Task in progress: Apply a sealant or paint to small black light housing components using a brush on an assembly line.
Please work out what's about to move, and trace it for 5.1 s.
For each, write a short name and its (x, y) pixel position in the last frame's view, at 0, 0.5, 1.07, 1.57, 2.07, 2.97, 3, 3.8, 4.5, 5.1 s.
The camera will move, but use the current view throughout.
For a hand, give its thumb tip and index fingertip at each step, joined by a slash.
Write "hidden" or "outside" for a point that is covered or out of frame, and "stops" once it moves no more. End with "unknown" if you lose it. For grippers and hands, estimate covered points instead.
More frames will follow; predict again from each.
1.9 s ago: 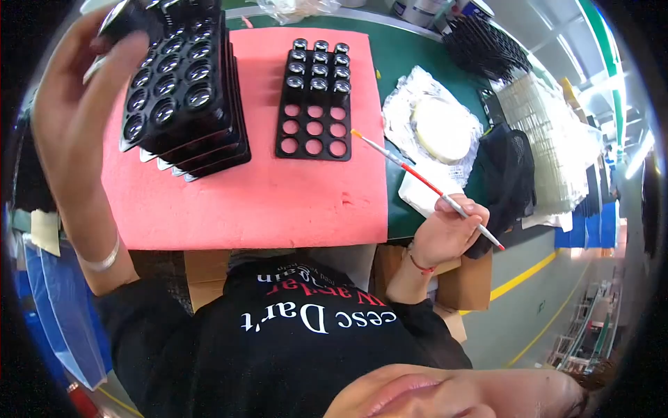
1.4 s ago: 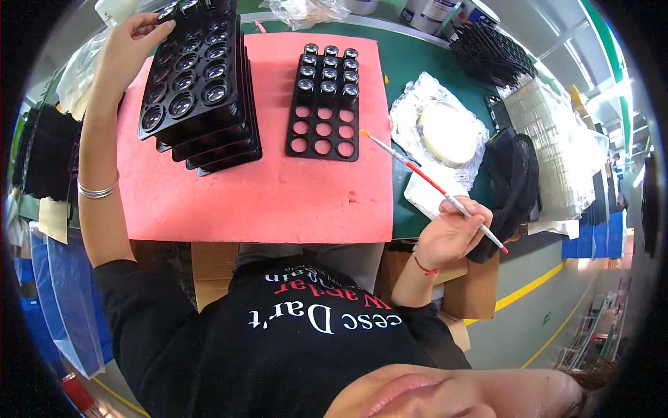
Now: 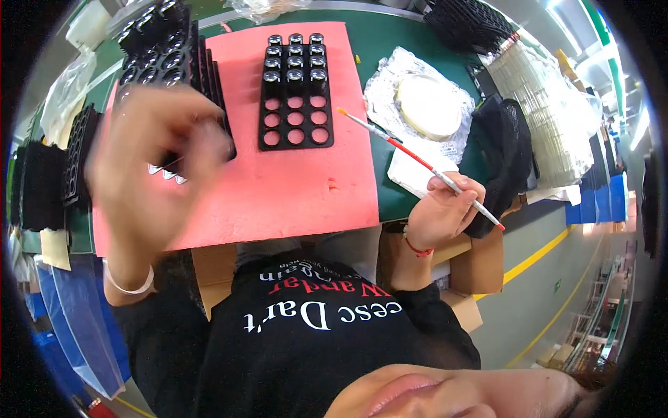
red and silver paintbrush: (422, 164) (421, 164) (424, 158) (455, 165) (480, 160) (397, 192) (393, 191) (401, 183) (391, 193) (392, 188)
black tray with round holes: (295, 98) (294, 97) (308, 152) stops
black cylindrical light housing: (271, 83) (271, 83) (271, 83) (274, 139) (276, 178) (287, 169) stops
left hand: (206, 129)/(196, 104) (305, 180)/(304, 133) (281, 218)/(287, 175) (284, 210)/(289, 143) (271, 202)/(262, 184) (272, 190)/(282, 161) (273, 189)/(282, 160) (272, 183)/(284, 157) (272, 187)/(280, 160) (273, 189)/(286, 159)
right hand: (477, 196)/(460, 183) (474, 199)/(459, 186) (481, 200)/(467, 187) (497, 211)/(485, 190) (501, 175)/(492, 166) (484, 205)/(462, 199) (480, 203)/(458, 198) (474, 204)/(453, 198) (473, 212)/(451, 205) (468, 216)/(448, 205)

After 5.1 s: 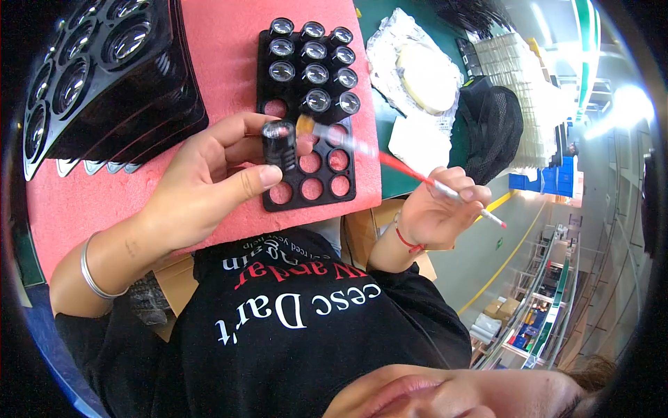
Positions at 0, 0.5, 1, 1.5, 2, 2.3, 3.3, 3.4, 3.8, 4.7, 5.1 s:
red and silver paintbrush: (405, 169) (419, 148) (422, 144) (423, 149) (427, 153) (425, 149) (479, 142) (480, 142) (478, 153) (422, 164) (425, 167)
black cylindrical light housing: (279, 144) (230, 338) hidden hidden hidden hidden hidden hidden hidden hidden hidden
black cylindrical light housing: (316, 103) (316, 103) (316, 103) (316, 103) (316, 103) (316, 103) (321, 152) (319, 152) (314, 137) (320, 138) (317, 133)
left hand: (284, 178)/(288, 132) (241, 308)/(192, 277) unknown
right hand: (484, 208)/(465, 195) (476, 204)/(460, 190) (473, 198)/(459, 183) (472, 199)/(459, 183) (471, 203)/(460, 185) (473, 203)/(459, 180) (503, 156)/(488, 148) (507, 160)/(492, 151) (509, 176)/(497, 168) (497, 200)/(478, 185) (499, 204)/(481, 193)

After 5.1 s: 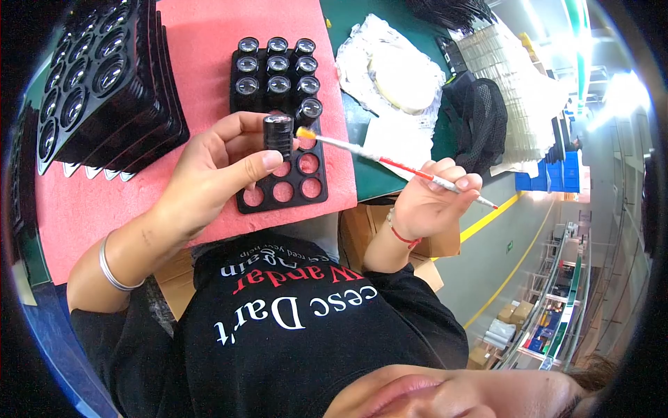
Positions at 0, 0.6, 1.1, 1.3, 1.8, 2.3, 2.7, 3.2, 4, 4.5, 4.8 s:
red and silver paintbrush: (399, 164) (395, 159) (413, 140) (412, 141) (412, 141) (409, 141) (411, 140) (408, 140) (379, 160) (381, 156) (382, 155)
black cylindrical light housing: (278, 137) (278, 140) (282, 245) hidden hidden hidden hidden hidden hidden hidden hidden
black cylindrical light housing: (246, 91) (246, 91) (246, 91) (246, 91) (246, 91) (246, 91) (246, 91) (242, 93) (264, 128) (271, 129) (270, 128)
left hand: (278, 157)/(283, 124) (280, 159)/(280, 123) (248, 241)/(247, 186) unknown
right hand: (481, 195)/(460, 185) (475, 188)/(453, 179) (470, 189)/(456, 176) (467, 189)/(453, 176) (467, 184)/(450, 172) (465, 184)/(450, 173) (469, 189)/(452, 174) (467, 190)/(451, 172) (458, 188)/(441, 182) (458, 184)/(441, 173) (457, 184)/(441, 173)

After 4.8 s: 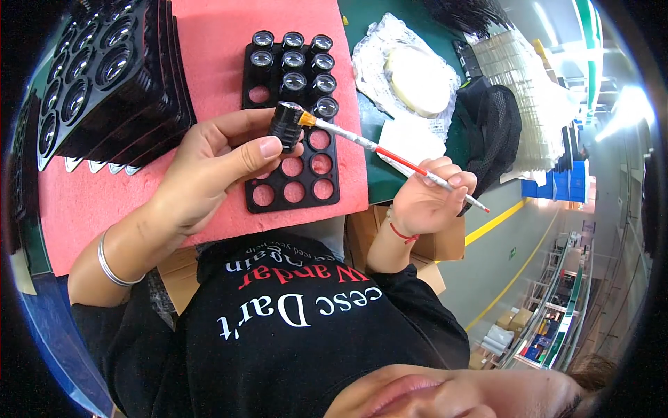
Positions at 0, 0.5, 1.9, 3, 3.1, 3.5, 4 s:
red and silver paintbrush: (397, 159) (474, 145) (393, 158) (395, 164) (398, 163) (403, 167) (405, 173)
black cylindrical light housing: (286, 125) (280, 136) (281, 137) (289, 140) stops
left hand: (280, 141)/(289, 118) (277, 161)/(279, 121) (288, 162)/(279, 132) (287, 158)/(291, 127) (288, 157)/(294, 126) stops
right hand: (470, 193)/(454, 180) (503, 185)/(490, 165) (482, 186)/(459, 177) (478, 193)/(457, 186) (478, 190)/(458, 184) (484, 197)/(464, 190) (481, 199)/(462, 193)

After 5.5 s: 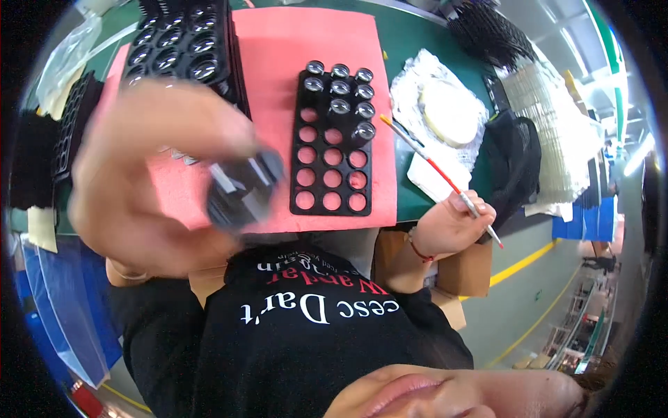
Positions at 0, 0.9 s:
black cylindrical light housing: (243, 190) (142, 6)
left hand: (229, 182)/(206, 108) (138, 32)/(113, 23)

